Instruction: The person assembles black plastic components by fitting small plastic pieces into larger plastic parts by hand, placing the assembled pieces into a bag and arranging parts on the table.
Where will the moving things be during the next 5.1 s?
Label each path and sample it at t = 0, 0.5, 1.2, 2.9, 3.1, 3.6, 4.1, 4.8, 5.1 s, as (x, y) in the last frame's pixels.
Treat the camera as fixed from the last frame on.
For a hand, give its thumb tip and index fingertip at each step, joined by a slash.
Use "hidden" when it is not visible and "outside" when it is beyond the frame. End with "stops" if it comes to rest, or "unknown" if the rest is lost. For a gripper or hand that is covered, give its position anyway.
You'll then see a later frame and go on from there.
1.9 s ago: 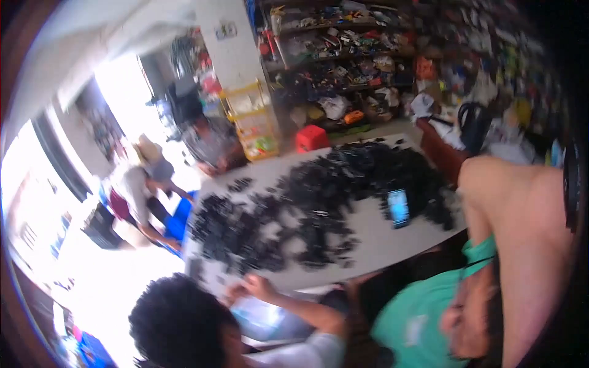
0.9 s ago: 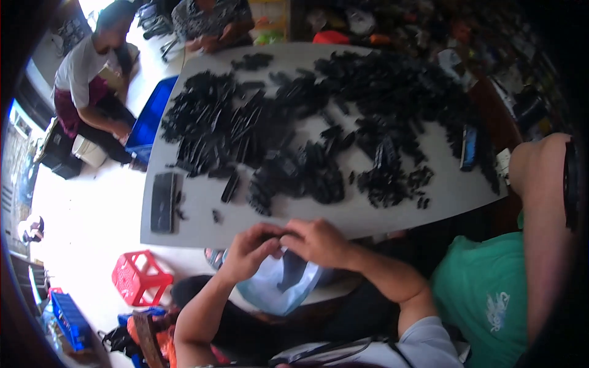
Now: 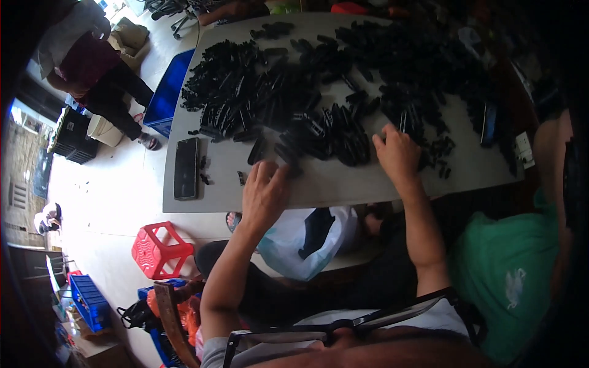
long black plastic shell: (287, 158) (289, 161) (297, 183) (300, 187) hidden hidden hidden hidden hidden
small black plastic insert: hidden hidden (364, 148) (310, 188) hidden hidden hidden hidden hidden
left hand: (282, 185)/(286, 167) (285, 184)/(291, 169) (290, 194)/(294, 175) (303, 195)/(307, 177) (307, 184)/(310, 169) (302, 211)/(305, 200) (317, 197)/(323, 186) (300, 164)/(291, 141) (285, 173)/(280, 162)
right hand: (375, 134)/(383, 134) (373, 143)/(376, 142) (355, 146)/(351, 145) (317, 194)/(311, 184) (317, 174)/(317, 175) (303, 203)/(307, 205) (324, 195)/(326, 192) (379, 161)/(389, 156) (392, 172)/(399, 168)

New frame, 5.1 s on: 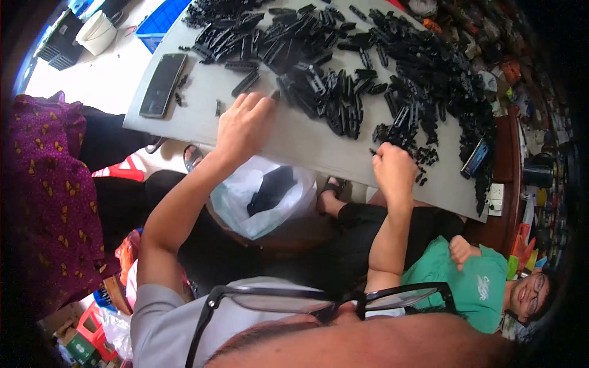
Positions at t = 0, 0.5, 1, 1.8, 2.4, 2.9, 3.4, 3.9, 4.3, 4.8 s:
long black plastic shell: (274, 97) (293, 131) (301, 140) (298, 147) (295, 148) (298, 152) (280, 180) hidden hidden hidden
small black plastic insert: (374, 152) (346, 132) (321, 139) (313, 148) hidden hidden hidden hidden hidden hidden
left hand: (270, 121)/(270, 108) (286, 140)/(294, 127) (294, 151)/(301, 135) (298, 160)/(306, 146) (301, 160)/(308, 144) (297, 156)/(304, 151) (276, 137)/(280, 117) (276, 113)/(288, 96) (278, 125)/(286, 108) (284, 140)/(285, 121)
right hand: (375, 160)/(382, 159) (351, 137)/(351, 126) (326, 144)/(327, 135) (315, 155)/(319, 147) (309, 151)/(309, 149) (303, 155)/(310, 144) (277, 189)/(286, 179) (397, 132)/(425, 127) (367, 134)/(396, 123) (342, 122)/(361, 105)

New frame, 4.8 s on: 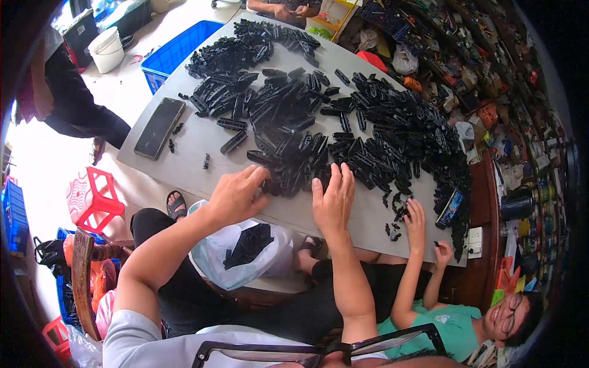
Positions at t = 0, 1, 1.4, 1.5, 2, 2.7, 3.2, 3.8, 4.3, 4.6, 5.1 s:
long black plastic shell: (268, 185) (273, 200) (274, 196) (273, 197) (277, 200) (282, 205) (280, 207) (280, 217) hidden hidden hidden
long black plastic shell: hidden hidden hidden hidden hidden hidden hidden (266, 178) (269, 183) (265, 174) (277, 202)
small black plastic insert: hidden hidden (322, 200) (322, 203) (319, 195) (296, 207) (286, 206) hidden hidden hidden hidden
left hand: (262, 196)/(264, 178) (271, 209)/(276, 195) (268, 205)/(276, 191) (268, 205)/(276, 191) (271, 207)/(280, 194) (274, 211)/(284, 200) (275, 215)/(286, 204) (272, 224)/(283, 217) (269, 200)/(268, 184) (259, 190)/(259, 178) (269, 210)/(281, 196)
right hand: (317, 181)/(336, 166) (317, 203)/(320, 198) (317, 197)/(322, 196) (316, 202)/(322, 201) (324, 196)/(319, 196) (297, 212)/(299, 203) (287, 213)/(289, 204) (278, 225)/(285, 219) (296, 208)/(305, 202) (315, 192)/(321, 194) (318, 196)/(315, 190)

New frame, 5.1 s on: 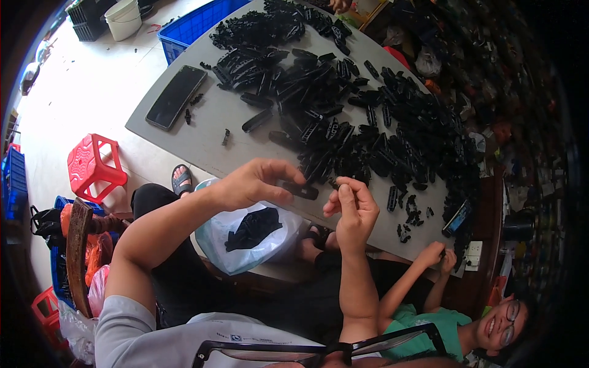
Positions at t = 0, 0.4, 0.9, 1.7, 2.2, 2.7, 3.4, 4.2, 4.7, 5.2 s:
long black plastic shell: (299, 190) (301, 192) (301, 192) (295, 195) (308, 193) (294, 205) hidden hidden hidden hidden
long black plastic shell: hidden hidden hidden hidden hidden hidden (297, 157) (291, 174) (298, 186) (298, 200)
small black plastic insert: (334, 183) (322, 190) (313, 195) hidden hidden hidden hidden hidden hidden hidden
small black plastic insert: hidden hidden hidden hidden hidden hidden (343, 195) (325, 195) (334, 192) (307, 203)
left hand: (289, 197)/(302, 183) (289, 200)/(304, 187) (289, 199)/(304, 187) (295, 208)/(304, 194) (296, 199)/(301, 192) (293, 203)/(297, 193) (285, 180)/(293, 165) (280, 185)/(280, 177) (289, 194)/(296, 181) (294, 213)/(308, 199)
right hand: (341, 187)/(337, 181) (325, 198)/(323, 187) (316, 200)/(320, 192) (309, 198)/(307, 197) (306, 195)/(309, 193) (287, 215)/(292, 206) (343, 201)/(350, 201) (326, 198)/(332, 198) (332, 196)/(336, 195) (306, 212)/(311, 208)

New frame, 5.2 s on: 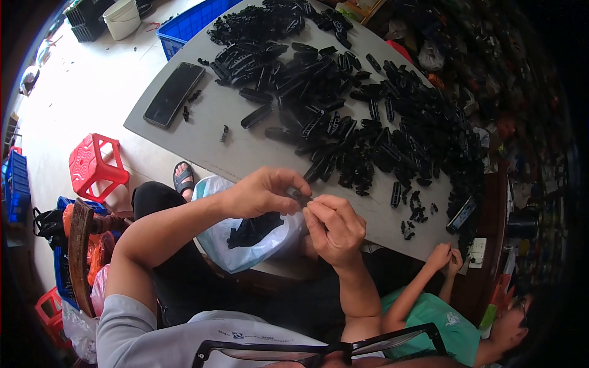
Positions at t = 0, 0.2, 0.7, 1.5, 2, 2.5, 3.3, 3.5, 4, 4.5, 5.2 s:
long black plastic shell: (299, 197) (299, 197) (303, 193) (303, 196) (298, 193) (298, 192) (289, 218) hidden hidden hidden hidden
long black plastic shell: (256, 115) (256, 115) (256, 115) (256, 115) (256, 115) (256, 115) (256, 115) (269, 116) (286, 149) (309, 184) (304, 195)
small black plastic insert: hidden hidden hidden hidden hidden hidden hidden hidden (338, 187) (333, 193) (312, 199)
left hand: (295, 210)/(309, 196) (295, 212)/(309, 198) (296, 206)/(307, 191) (299, 207)/(307, 193) (298, 207)/(306, 192) (299, 205)/(305, 192) (287, 159)/(282, 158) (280, 129)/(274, 122) (275, 155)/(276, 142) (288, 186)/(298, 173) (297, 204)/(306, 191)
right hand: (307, 209)/(312, 205) (305, 210)/(310, 205) (314, 205)/(317, 202) (312, 205)/(316, 198) (310, 197)/(312, 198) (309, 196)/(312, 199) (285, 214)/(293, 208) (328, 194)/(333, 191) (338, 191)/(343, 192) (333, 199)/(334, 188) (311, 206)/(319, 197)

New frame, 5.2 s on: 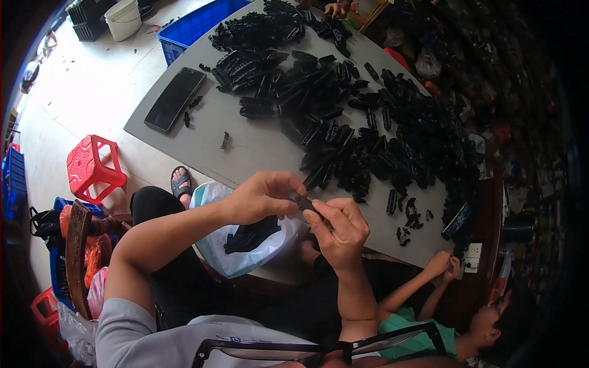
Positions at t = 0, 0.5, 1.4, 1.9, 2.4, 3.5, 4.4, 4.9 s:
long black plastic shell: hidden hidden (310, 181) (304, 169) (303, 159) (308, 200) (302, 199) (304, 204)
small black plastic insert: hidden hidden (359, 200) hidden hidden (327, 206) (309, 202) hidden
left hand: (295, 211)/(304, 198) (294, 206)/(297, 197) (299, 206)/(314, 187) (292, 185)/(298, 175) (291, 178)/(301, 164) (296, 208)/(308, 195) (297, 210)/(310, 197) (300, 207)/(307, 200)
right hand: (309, 213)/(317, 204) (300, 211)/(307, 200) (360, 204)/(365, 197) (346, 197)/(350, 194) (345, 195)/(350, 190) (326, 212)/(330, 204) (311, 207)/(317, 202) (304, 209)/(307, 206)

